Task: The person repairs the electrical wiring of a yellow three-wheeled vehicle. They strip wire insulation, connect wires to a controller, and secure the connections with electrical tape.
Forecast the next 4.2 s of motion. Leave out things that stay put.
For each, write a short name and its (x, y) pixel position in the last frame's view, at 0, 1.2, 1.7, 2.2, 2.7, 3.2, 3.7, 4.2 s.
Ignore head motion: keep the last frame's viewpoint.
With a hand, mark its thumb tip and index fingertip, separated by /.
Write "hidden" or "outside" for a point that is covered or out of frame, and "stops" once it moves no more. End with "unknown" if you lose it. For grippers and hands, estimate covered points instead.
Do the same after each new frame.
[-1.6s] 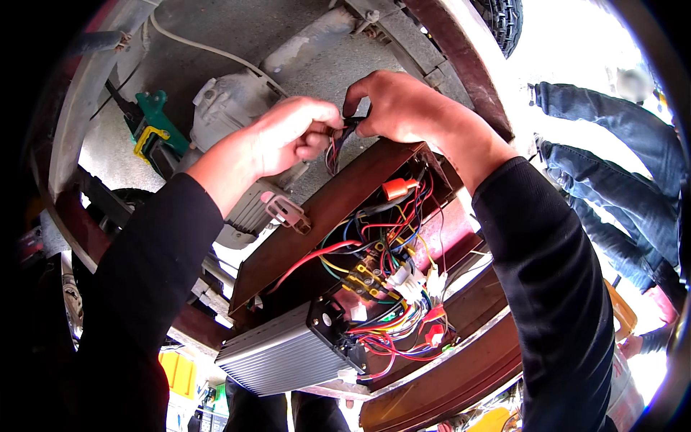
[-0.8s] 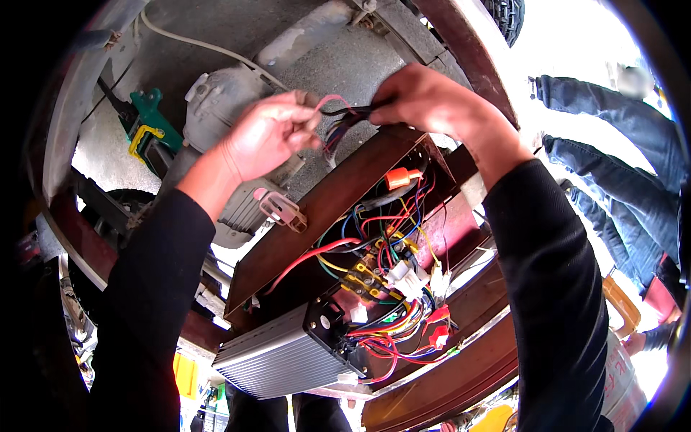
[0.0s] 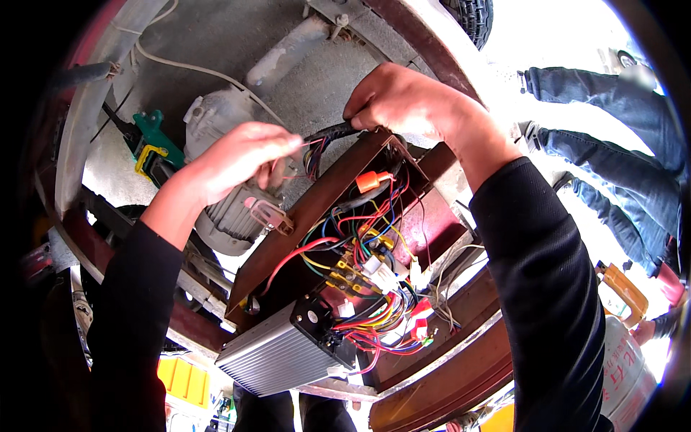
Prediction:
black-taped wire bundle: (336, 132) (327, 139) (326, 132) (347, 127) (350, 123) (352, 120) (333, 138) (347, 120)
left hand: (296, 146)/(290, 163) (304, 136)/(296, 152) (291, 145)/(295, 150) (295, 153)/(299, 141) (314, 144)/(306, 139) (314, 136)/(304, 132) (294, 155)/(293, 162) (326, 124)/(323, 108)
right hand: (353, 126)/(350, 116) (308, 137)/(348, 128) (312, 123)/(348, 121) (346, 110)/(363, 117) (366, 109)/(358, 116) (390, 117)/(357, 103) (375, 131)/(387, 131) (361, 109)/(361, 109)

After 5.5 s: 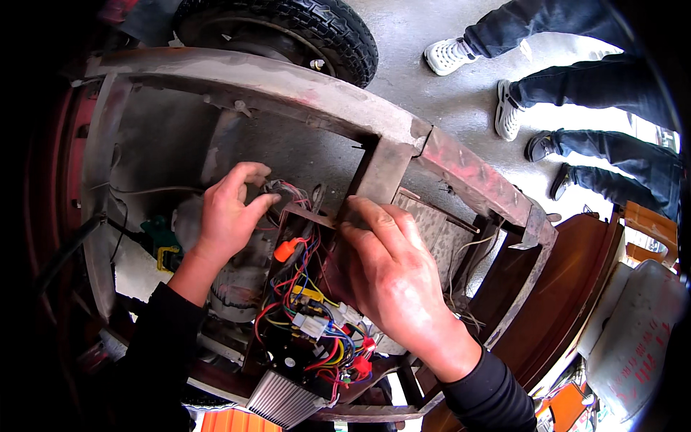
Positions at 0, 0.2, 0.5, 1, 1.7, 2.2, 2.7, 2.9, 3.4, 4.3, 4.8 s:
black-taped wire bundle: (281, 189) (273, 191) (279, 193) (278, 202) (273, 216) (274, 210) (269, 211) (272, 208) (274, 204) hidden hidden
left hand: (270, 199)/(263, 179) (267, 207)/(271, 185) (269, 208)/(276, 189) (272, 231)/(275, 200) (272, 238)/(268, 219) (270, 233)/(263, 215) (257, 234)/(260, 199) (262, 238)/(265, 200) (270, 227)/(273, 210) (222, 199)/(228, 187) (210, 187)/(210, 184)
right hand: (357, 261)/(354, 227) (360, 260)/(352, 226) (370, 261)/(354, 225) (369, 262)/(357, 225) (385, 266)/(358, 222) (385, 260)/(358, 225) (283, 193)/(280, 191) (289, 187)/(282, 187) (287, 179)/(283, 180) (276, 249)/(297, 201) outside

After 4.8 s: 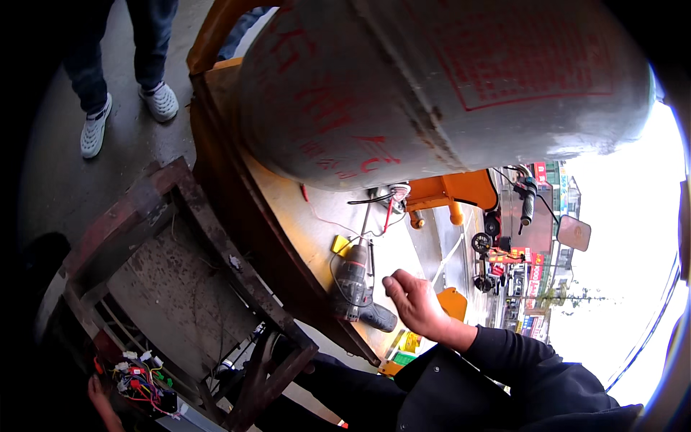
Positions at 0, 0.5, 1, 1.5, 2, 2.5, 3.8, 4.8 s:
left hand: (96, 375)/(96, 373) outside (302, 401)/(278, 396) (434, 356)/(423, 352) (455, 327)/(440, 331) (443, 331)/(442, 330) (458, 288)/(451, 300) (423, 192)/(418, 194)
right hand: (387, 283)/(393, 290) (416, 303)/(415, 300) (436, 315)/(439, 308) (424, 310)/(424, 307) (458, 279)/(452, 271) (449, 242)/(444, 241) (459, 202)/(455, 204) (385, 138)/(382, 136)

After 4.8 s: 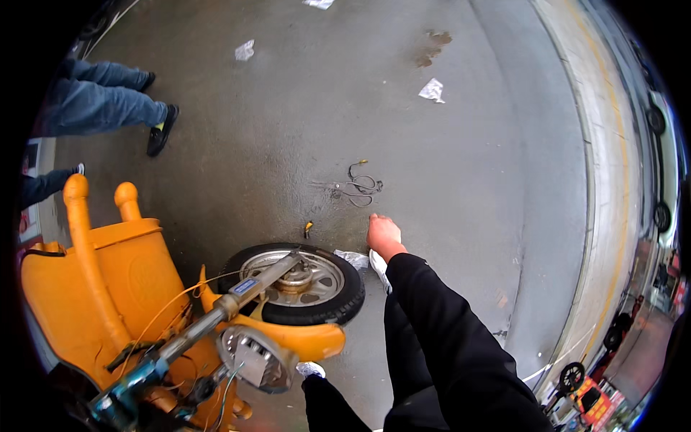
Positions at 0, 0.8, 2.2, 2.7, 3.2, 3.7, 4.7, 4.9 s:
large metal scissors: (350, 190) (350, 193) hidden hidden (100, 431) (78, 396) (72, 324) (71, 312)
left hand: (319, 387)/(318, 383) (362, 367)/(360, 366) outside outside (126, 415)/(126, 414) (86, 351)/(87, 349) (90, 307)/(90, 303) (87, 307)/(88, 305)
right hand: (374, 229)/(374, 223) (354, 197)/(355, 193) unknown

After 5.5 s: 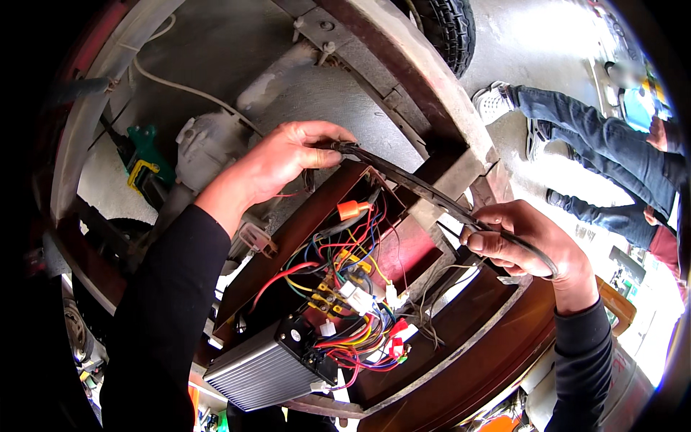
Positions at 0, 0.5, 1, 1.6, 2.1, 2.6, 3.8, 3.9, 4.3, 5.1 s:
black-taped wire bundle: (337, 147) (341, 146) (340, 145) (340, 146) (331, 148) (333, 151) (331, 154) (329, 153) (329, 151) (323, 156)
large metal scissors: (453, 207) (453, 202) (456, 184) (458, 182) (449, 176) (455, 174) (459, 169) (457, 165) (455, 162) (441, 154)
left hand: (339, 160)/(353, 146) (341, 158)/(357, 145) (343, 160)/(360, 142) (340, 163)/(360, 142) (332, 164)/(354, 144) (333, 167)/(354, 145) (322, 169)/(334, 152) (321, 169)/(334, 151) (321, 166)/(334, 148) (308, 161)/(332, 150)
right hand: (474, 242)/(488, 258) (470, 239)/(481, 240) (484, 225)/(491, 223) (485, 219)/(495, 211) (488, 213)/(495, 206) (492, 210)/(497, 203) (500, 202)/(507, 190) (499, 196)/(506, 187) (495, 188)/(497, 174) (486, 160)/(470, 140)

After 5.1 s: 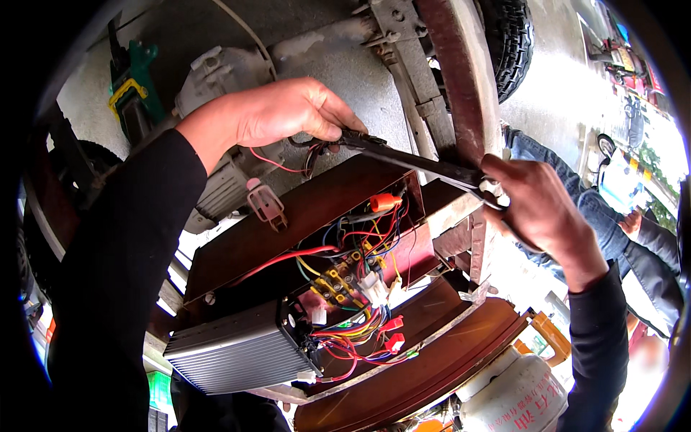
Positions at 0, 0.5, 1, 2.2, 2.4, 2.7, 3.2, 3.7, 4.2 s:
black-taped wire bundle: (352, 138) (345, 138) (341, 142) (346, 144) (344, 144) (347, 144) (344, 143) (341, 144) (336, 148)
large metal scissors: (460, 176) (466, 169) (463, 165) (465, 173) (462, 172) (465, 173) (463, 170) (455, 167) (457, 160)
left hand: (337, 138)/(360, 135) (341, 134)/(358, 133) (340, 134)/(357, 132) (328, 152)/(355, 140) (327, 151)/(354, 140) (329, 151)/(354, 141) (326, 152)/(353, 141) (324, 151)/(353, 139) (323, 147)/(352, 138)
right hand: (496, 194)/(491, 175) (512, 194)/(516, 178) (521, 179)/(504, 161) (514, 194)/(514, 175) (513, 195)/(514, 177) (512, 199)/(515, 180) (510, 198)/(505, 173) (496, 187)/(491, 164) (501, 164)/(493, 151)

